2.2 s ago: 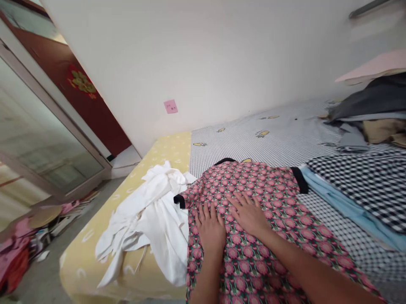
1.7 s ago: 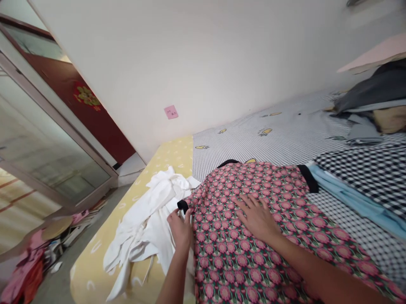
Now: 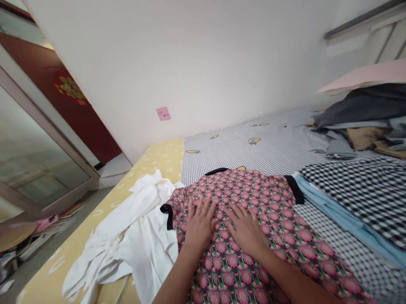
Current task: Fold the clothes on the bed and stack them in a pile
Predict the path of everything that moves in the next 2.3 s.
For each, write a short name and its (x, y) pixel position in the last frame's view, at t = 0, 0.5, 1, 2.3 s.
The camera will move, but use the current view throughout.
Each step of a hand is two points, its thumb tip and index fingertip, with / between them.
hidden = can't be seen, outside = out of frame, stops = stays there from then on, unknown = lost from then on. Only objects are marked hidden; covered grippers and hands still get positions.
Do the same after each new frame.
pink floral dress with black trim: (247, 236) (248, 228) (246, 238) (259, 279)
left hand: (213, 218)/(214, 204) (206, 199)/(200, 192) (207, 222)/(203, 210) (214, 280)/(206, 255)
right hand: (228, 220)/(223, 209) (227, 222)/(223, 210) (227, 221)/(223, 208) (271, 231)/(264, 215)

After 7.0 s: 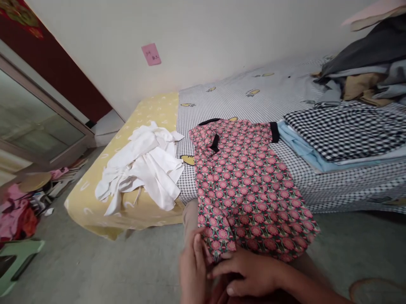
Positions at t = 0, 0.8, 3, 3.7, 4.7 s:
pink floral dress with black trim: (244, 187) (240, 186) (241, 169) (238, 162) (236, 161)
left hand: (198, 235)/(207, 232) (216, 226)/(224, 213) (212, 188)/(220, 175) (210, 160)/(213, 148) (212, 156)/(208, 146)
right hand: (231, 300)/(209, 280) (224, 207)/(216, 209) (223, 153)/(222, 144) (221, 139)/(223, 136) (229, 139)/(229, 143)

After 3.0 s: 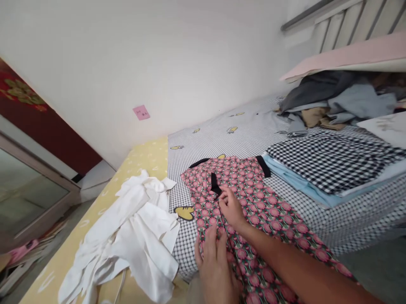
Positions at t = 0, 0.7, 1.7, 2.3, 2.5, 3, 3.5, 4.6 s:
pink floral dress with black trim: (246, 220) (240, 207) (238, 205) (240, 212) (240, 212) (237, 207) (236, 196) (244, 228)
left hand: (219, 255)/(225, 232) (210, 208)/(210, 193) (210, 203)/(204, 192) stops
right hand: (222, 199)/(219, 189) (216, 184)/(217, 179) (225, 180)/(225, 184) (226, 173)/(224, 175) (228, 172)/(225, 174) (203, 181)/(197, 181) (189, 182)/(188, 175) (234, 203)/(229, 192)

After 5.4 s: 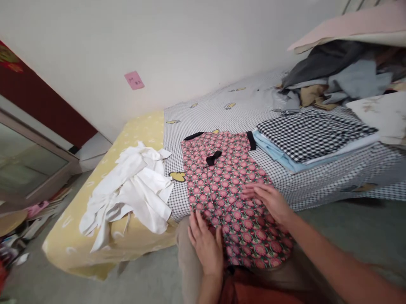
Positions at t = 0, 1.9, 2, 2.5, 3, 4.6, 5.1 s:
pink floral dress with black trim: (225, 190) (229, 198) (229, 197) (227, 197) (223, 193) (208, 186) (212, 189)
left hand: (212, 225)/(194, 211) (205, 251)/(200, 252) (204, 258)/(197, 257) (205, 261)/(195, 254) (228, 238)/(226, 226) unknown
right hand: (252, 188)/(245, 187) (282, 225)/(277, 224) (289, 230)/(288, 233) (290, 234)/(286, 236) (293, 218)/(283, 207) (200, 166)/(193, 160) (237, 160)/(234, 160)

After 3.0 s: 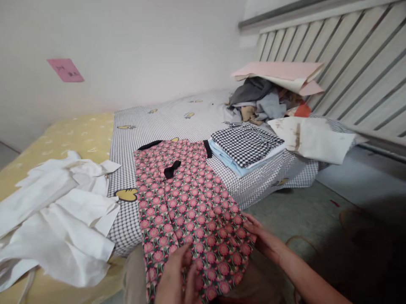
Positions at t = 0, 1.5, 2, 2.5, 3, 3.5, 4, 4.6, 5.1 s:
pink floral dress with black trim: (184, 207) (169, 200) (173, 204) (178, 209) (180, 211) (181, 207) (180, 215) (180, 211) (178, 214)
right hand: (244, 222)/(236, 212) (157, 180)/(149, 173) (195, 171)/(193, 171) (215, 221)/(211, 221) (216, 225)/(214, 223) (211, 225)/(210, 220) (224, 243)/(220, 218) (254, 232)/(251, 224) (227, 242)/(212, 249)

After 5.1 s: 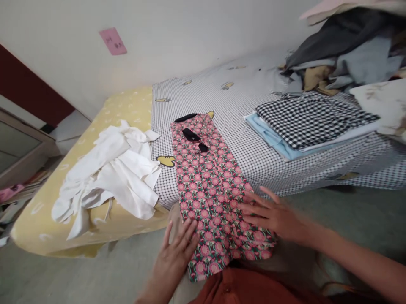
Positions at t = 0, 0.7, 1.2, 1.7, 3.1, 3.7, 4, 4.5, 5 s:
pink floral dress with black trim: (208, 184) (201, 162) (201, 164) (201, 165) (201, 160) (203, 162) stops
left hand: (190, 246)/(201, 236) (183, 171)/(183, 170) (183, 170)/(182, 169) (177, 165)/(175, 165) (189, 157)/(183, 150) stops
right hand: (258, 218)/(242, 220) (226, 156)/(223, 159) (224, 157)/(223, 158) (221, 153)/(221, 154) (244, 187)/(242, 185) (250, 174)/(249, 180) (234, 160)/(230, 153) (203, 165)/(197, 157) (202, 164)/(198, 156)

